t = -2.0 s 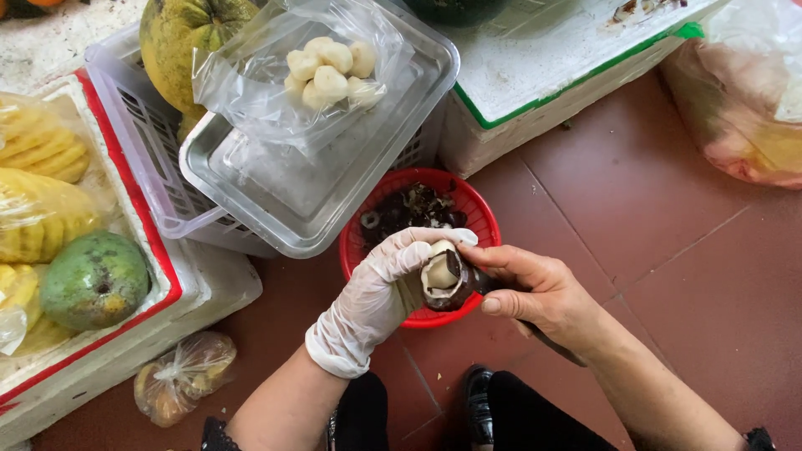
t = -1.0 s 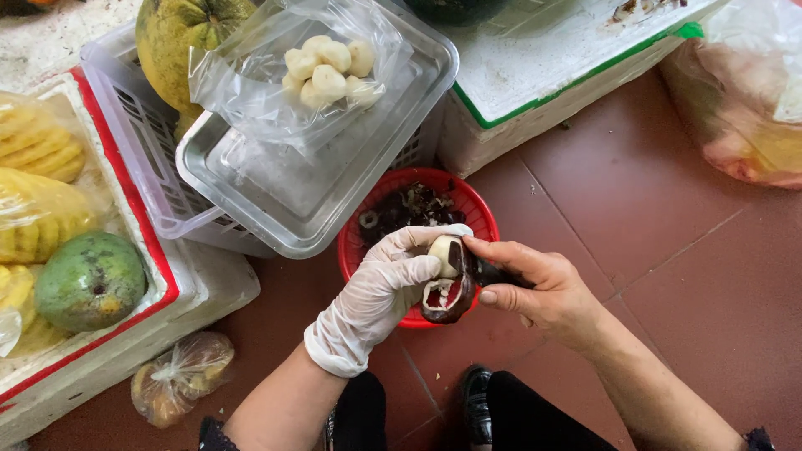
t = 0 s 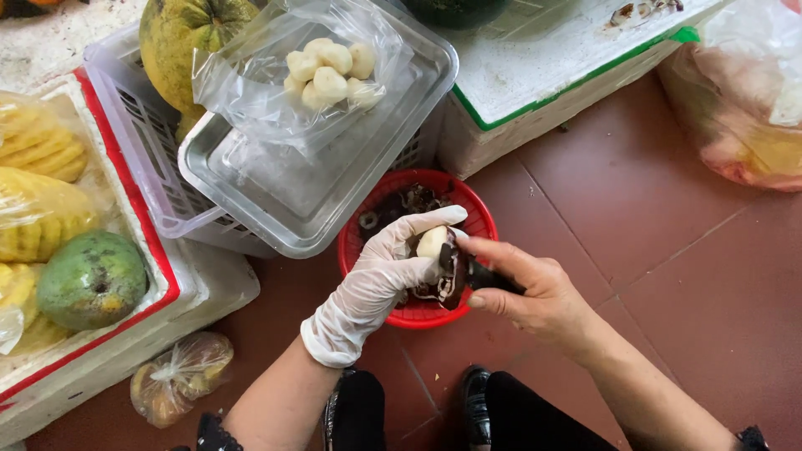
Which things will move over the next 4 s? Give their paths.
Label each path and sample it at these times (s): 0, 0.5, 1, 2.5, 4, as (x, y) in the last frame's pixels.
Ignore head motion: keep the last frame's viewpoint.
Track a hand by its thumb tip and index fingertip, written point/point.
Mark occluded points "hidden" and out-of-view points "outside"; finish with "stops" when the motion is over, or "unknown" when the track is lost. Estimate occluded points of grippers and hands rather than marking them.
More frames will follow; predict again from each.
dark peeling knife: (501, 284) (504, 283) (515, 305) (507, 283) (515, 306)
left hand: (461, 266)/(455, 216) (470, 283)/(464, 227) (472, 281)/(467, 221) (467, 280)/(462, 215) (465, 287)/(459, 227)
right hand: (468, 297)/(464, 239) (467, 299)/(460, 240) (475, 294)/(465, 235) (473, 289)/(465, 233) (485, 291)/(473, 247)

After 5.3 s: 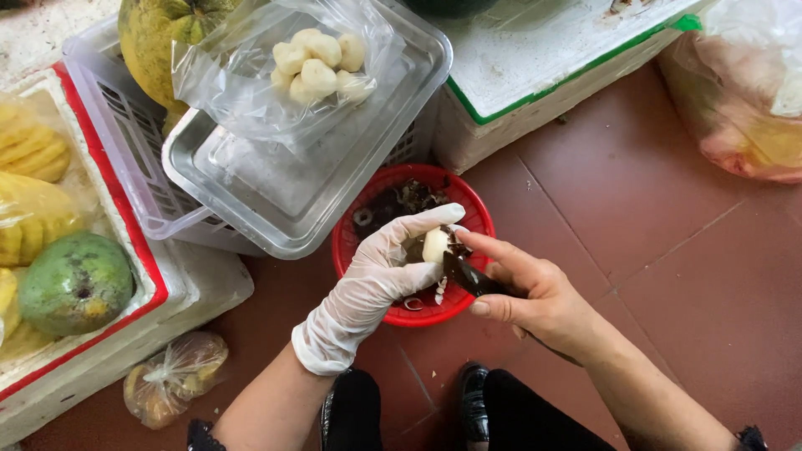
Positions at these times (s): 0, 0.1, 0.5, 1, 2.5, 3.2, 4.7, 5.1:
dark peeling knife: (500, 294) (502, 295) (502, 290) (532, 310) (520, 304) (515, 302) stops
right hand: (470, 307)/(462, 233) (473, 310)/(462, 240) (468, 303)/(458, 243) (506, 275)/(481, 234) (494, 288)/(479, 240) (476, 300)/(465, 241) stops

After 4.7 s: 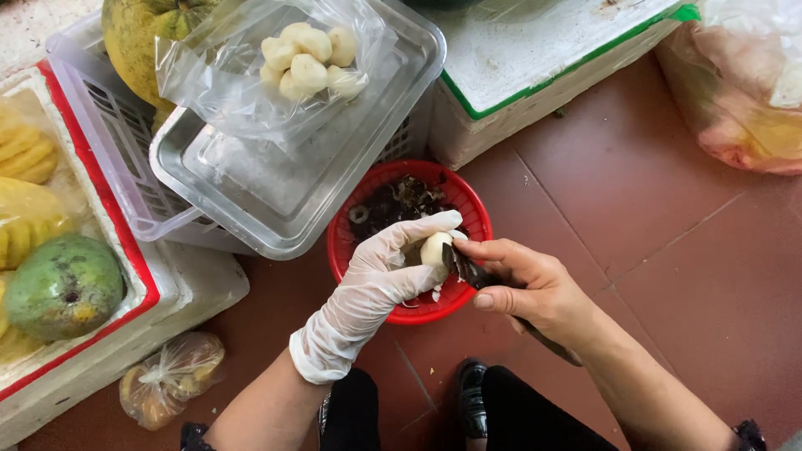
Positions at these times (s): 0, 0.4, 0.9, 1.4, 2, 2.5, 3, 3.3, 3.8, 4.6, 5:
dark peeling knife: (506, 299) (505, 301) (497, 285) (507, 303) (499, 285) (503, 299) (513, 309) (505, 282) (502, 282) (503, 304) (524, 313)
left hand: (461, 275)/(451, 225) (460, 268)/(454, 220) (460, 268)/(451, 219) (459, 271)/(458, 227) (459, 265)/(453, 222) (449, 264)/(473, 240) (461, 274)/(460, 223) (457, 282)/(456, 224) (464, 280)/(456, 223) (461, 280)/(451, 211) (450, 278)/(432, 185)
right hand: (468, 295)/(459, 241) (467, 296)/(457, 240) (464, 300)/(460, 235) (468, 296)/(458, 238) (470, 302)/(466, 238) (469, 298)/(460, 243) (473, 296)/(460, 242) (473, 297)/(465, 239) (468, 301)/(460, 240) (463, 296)/(455, 235) (507, 271)/(482, 233)

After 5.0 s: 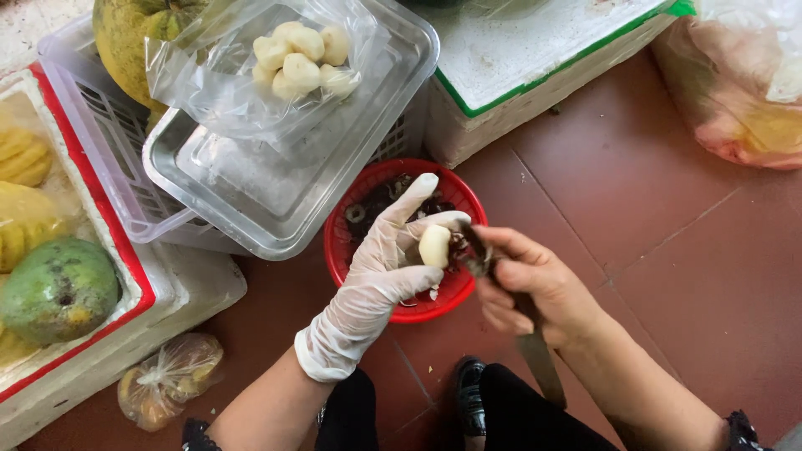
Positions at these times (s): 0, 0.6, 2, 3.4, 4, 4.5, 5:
water chestnut: (435, 246) (419, 233) (426, 243) (429, 241) (426, 237) (429, 238) (431, 243)
dark peeling knife: (520, 311) (493, 310) (494, 304) (524, 310) (489, 287) (489, 286) (499, 302)
left hand: (446, 276)/(427, 184) (423, 246)/(421, 205) (447, 264)/(431, 216) (427, 253)/(431, 216) (411, 231)/(422, 222) (411, 235)/(419, 236) (416, 240)/(423, 229)
right hand: (503, 269)/(478, 231) (461, 300)/(451, 233) (463, 305)/(452, 239) (500, 260)/(472, 206) (457, 299)/(451, 237) (454, 303)/(445, 238) (457, 295)/(447, 242)

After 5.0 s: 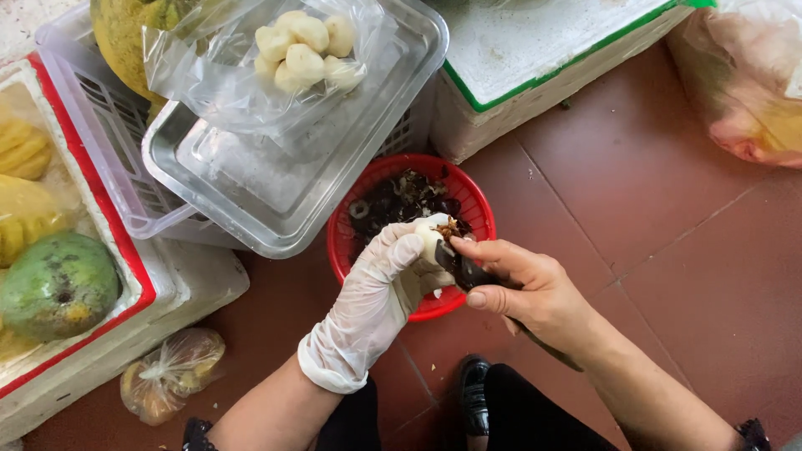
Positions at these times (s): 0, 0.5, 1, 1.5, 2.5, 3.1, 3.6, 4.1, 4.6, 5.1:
dark peeling knife: (505, 304) (504, 306) (505, 305) (518, 310) (494, 284) (496, 287) (489, 297) (498, 303) (493, 296) (497, 296)
left hand: (421, 239)/(428, 228) (420, 240)/(429, 216) (420, 236)/(430, 220) (423, 229)/(433, 209) (424, 230)/(427, 234) (421, 229)/(433, 236) (423, 225)/(429, 237) (420, 224)/(432, 235) (421, 235)/(432, 243) (421, 238)/(439, 234)
right hand: (462, 297)/(452, 241) (469, 299)/(462, 242) (470, 289)/(459, 243) (499, 263)/(470, 240) (458, 293)/(452, 234) (464, 300)/(457, 249) (469, 311)/(457, 251) stops

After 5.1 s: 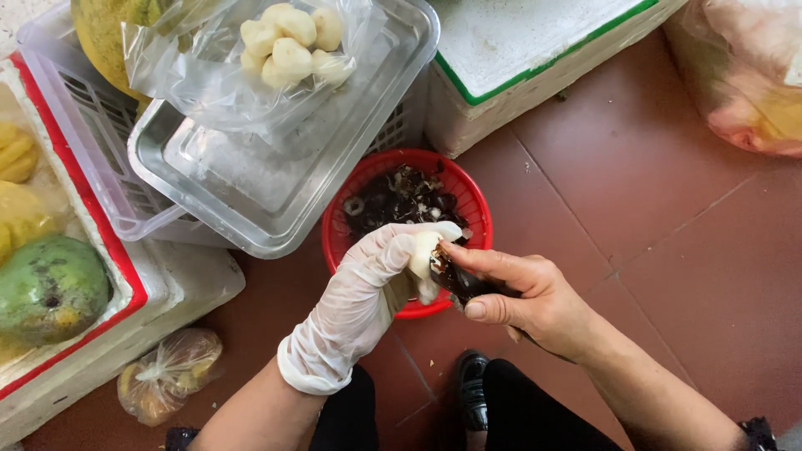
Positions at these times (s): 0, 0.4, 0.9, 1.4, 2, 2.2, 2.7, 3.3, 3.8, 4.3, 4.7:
water chestnut: (425, 254) (428, 253) (423, 252) (420, 251) (404, 254) (390, 249) (400, 255) (402, 254) (405, 252) stops
dark peeling knife: (493, 296) (503, 312) (502, 307) (499, 309) (518, 315) (510, 311) (485, 308) (473, 294) (486, 305) (507, 321) (492, 304)
left hand: (415, 238)/(433, 233) (419, 242)/(435, 231) (410, 238)/(429, 229) (414, 249)/(422, 228) (392, 242)/(425, 225) (371, 234)/(402, 215) (384, 227)/(414, 227) (385, 229)/(411, 224) (389, 237)/(408, 223) (397, 237)/(421, 220) (395, 236)/(418, 222)
right hand: (463, 309)/(448, 247) (477, 301)/(455, 249) (474, 306)/(450, 244) (465, 297)/(448, 241) (499, 274)/(464, 236) (472, 289)/(454, 255) (452, 314)/(433, 249) (444, 305)/(424, 251) (448, 302)/(430, 253) (474, 281)/(447, 243) (456, 305)/(446, 231)

